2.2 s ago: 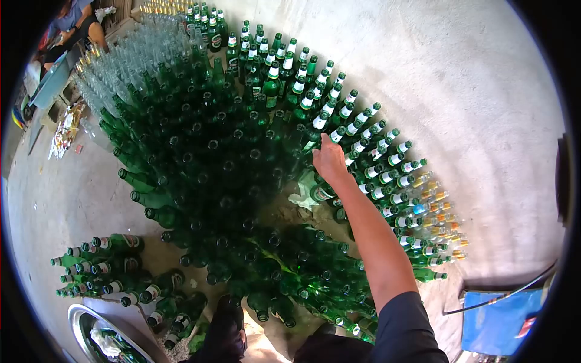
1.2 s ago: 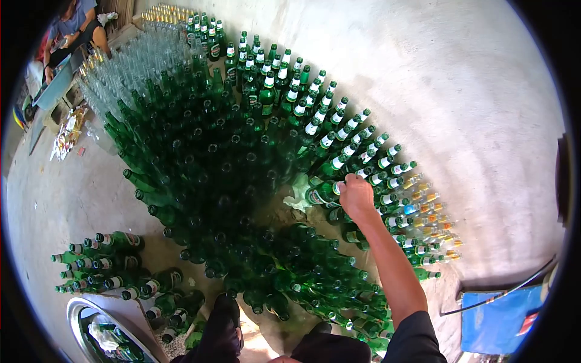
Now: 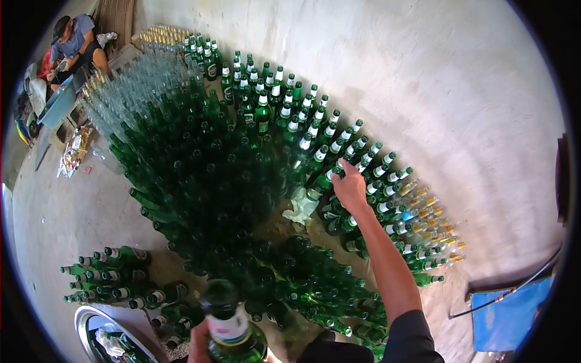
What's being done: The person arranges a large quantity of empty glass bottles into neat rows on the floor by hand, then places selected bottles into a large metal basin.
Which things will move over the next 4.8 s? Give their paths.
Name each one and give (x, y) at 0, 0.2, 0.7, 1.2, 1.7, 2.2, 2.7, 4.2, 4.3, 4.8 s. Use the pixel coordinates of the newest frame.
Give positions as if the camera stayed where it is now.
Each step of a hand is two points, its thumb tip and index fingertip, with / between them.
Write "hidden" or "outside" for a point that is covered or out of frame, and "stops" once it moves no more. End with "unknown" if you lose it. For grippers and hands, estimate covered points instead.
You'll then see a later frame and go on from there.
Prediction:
green beer bottle with white neck label: (236, 340) (227, 337) (225, 340) (218, 354) outside outside outside outside outside outside
green beer bottle with white neck label: (324, 182) (322, 182) (321, 188) (338, 208) outside outside (237, 342) hidden hidden (231, 327)
left hand: outside/(222, 322) (256, 362)/(216, 316) outside/(215, 321) outside/(209, 345) outside unknown
right hand: (334, 175)/(341, 161) (329, 174)/(335, 158) (331, 186)/(335, 181) (363, 211)/(371, 197) outside outside (237, 348)/(243, 343) outside outside outside

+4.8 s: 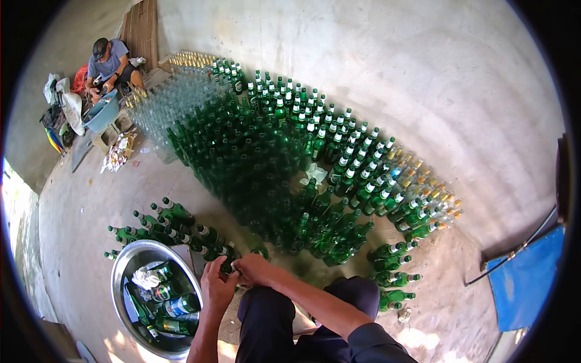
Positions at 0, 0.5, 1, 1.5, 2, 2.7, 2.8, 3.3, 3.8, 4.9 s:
green beer bottle with white neck label: (227, 267) (235, 277) (231, 275) (230, 270) (229, 266) (229, 276) (229, 278) (229, 285) stops
green beer bottle with white neck label: hidden hidden hidden hidden hidden hidden hidden hidden (352, 188) (340, 178)
left hand: (235, 275)/(225, 259) (235, 275)/(229, 269) (233, 276)/(229, 272) (235, 271)/(230, 264) (238, 269)/(226, 254) (223, 250)/(219, 244) (232, 233)/(228, 227) (339, 218)/(334, 212) (369, 248)/(367, 243) (362, 222)/(358, 224)
right hand: (236, 279)/(237, 269) (244, 273)/(247, 264) (247, 277)/(252, 270) (247, 275)/(253, 270) (250, 273)/(256, 269) (256, 262)/(264, 259) (267, 249)/(273, 248) (363, 211)/(366, 212) (358, 203)/(365, 204) (346, 170)/(356, 171)

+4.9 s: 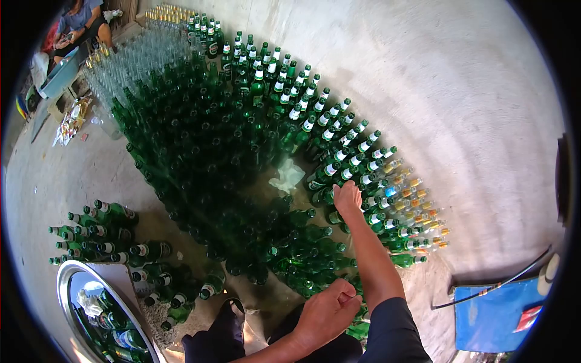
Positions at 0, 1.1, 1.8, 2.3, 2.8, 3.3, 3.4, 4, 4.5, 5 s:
green beer bottle with white neck label: (325, 195) (365, 283) (350, 302) (349, 301) (339, 292) (180, 362) outside (184, 344) (193, 334) (197, 325)
green beer bottle with white neck label: (321, 177) (321, 177) (321, 177) (316, 184) (313, 235) outside outside (227, 342) (210, 322) (206, 328)
left hand: (358, 300)/(350, 297) (341, 308)/(333, 269) (340, 332)/(318, 291) (341, 338)/(316, 292) (347, 345)/(311, 299) outside unknown
right hand: (335, 185)/(347, 188) (438, 252)/(409, 253) (329, 171)/(338, 161) (335, 171)/(345, 171) (405, 211)/(407, 202) outside outside (233, 329)/(244, 324) (209, 324)/(212, 315) (198, 327)/(200, 317)

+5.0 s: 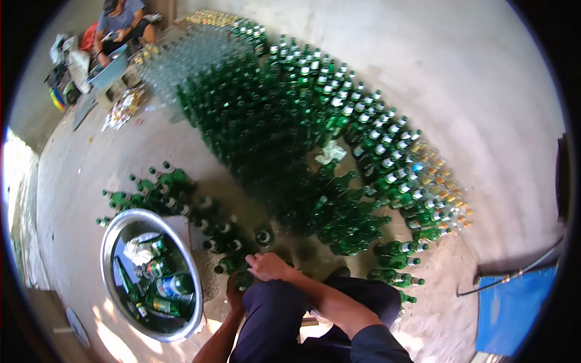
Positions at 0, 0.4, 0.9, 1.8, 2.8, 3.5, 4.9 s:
green beer bottle with white neck label: (243, 280) (237, 280) (233, 286) hidden (247, 276) stops
green beer bottle with white neck label: (257, 270) (257, 268) (256, 265) hidden (256, 256) stops
unlabeled green glass bottle: hidden hidden hidden hidden (363, 237) (377, 240) (352, 149)
left hand: (254, 286)/(239, 273) (242, 284)/(229, 277) (238, 288)/(224, 280) (241, 311)/(236, 304) (418, 293)/(416, 287) (413, 278)/(408, 272) (393, 224)/(394, 222)
right hand: (249, 270)/(253, 260) (250, 274)/(250, 260) (261, 259)/(263, 252) (282, 238)/(287, 236) (372, 235)/(380, 232) (388, 238)/(396, 242) (360, 145)/(367, 145)

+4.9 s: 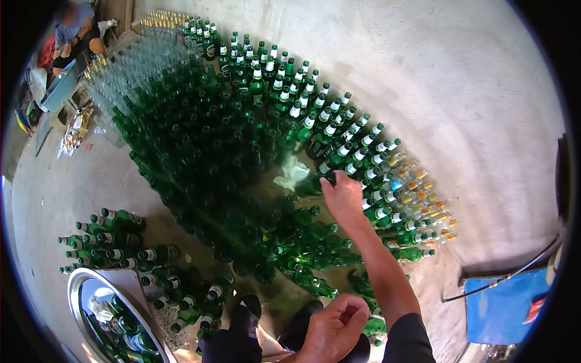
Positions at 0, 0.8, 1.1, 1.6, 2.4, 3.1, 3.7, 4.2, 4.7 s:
unlabeled green glass bottle: (313, 185) (257, 184) (255, 187) (255, 187) hidden hidden hidden hidden hidden
unlabeled green glass bottle: hidden hidden (276, 217) (277, 209) (272, 175) (270, 179) (270, 179) hidden hidden
unlabeled green glass bottle: hidden hidden hidden hidden hidden (293, 219) (297, 215) (275, 199) (271, 199)
left hand: (364, 311)/(365, 311) (338, 291)/(340, 288) (343, 293)/(345, 293) (342, 297)/(341, 298) (342, 295)/(342, 297) (345, 299)/(345, 301) (346, 310)/(346, 312) (348, 306)/(348, 308) (348, 306)/(348, 307)
right hand: (324, 180)/(334, 178) (250, 183)/(259, 179) (255, 182)/(265, 179) (284, 202)/(294, 199) (274, 169)/(280, 169) (291, 200)/(303, 200) (306, 208)/(316, 207) (278, 194)/(287, 192) (272, 194)/(287, 194)

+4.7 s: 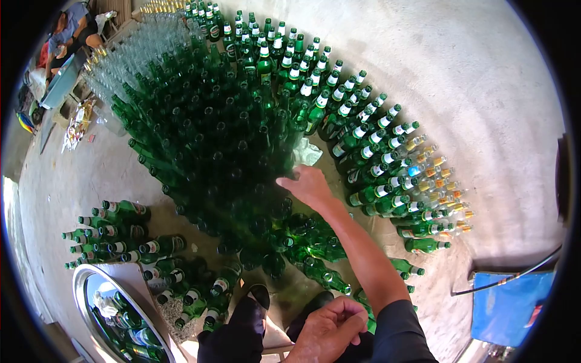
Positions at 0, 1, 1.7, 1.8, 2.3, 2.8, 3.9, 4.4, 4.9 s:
unlabeled green glass bottle: (320, 227) (330, 215) (303, 170) (302, 169) (302, 175) stops
unlabeled green glass bottle: hidden hidden hidden hidden (355, 230) (355, 230) (319, 138) (308, 135) (302, 144)
left hand: (364, 314)/(364, 315) (358, 321)/(358, 323) (365, 304)/(365, 307) (366, 304)/(366, 307) (367, 309)/(366, 313) (344, 296)/(346, 302) (358, 294)/(359, 297) (357, 293)/(358, 295) (361, 297)/(362, 301)
right hand: (282, 180)/(298, 179) (336, 209)/(345, 203) (305, 163)/(315, 166) (304, 163)/(314, 165) (309, 165)/(318, 169) (358, 237)/(367, 231) (309, 139)/(317, 140) (292, 131)/(303, 135) (300, 132)/(311, 131)

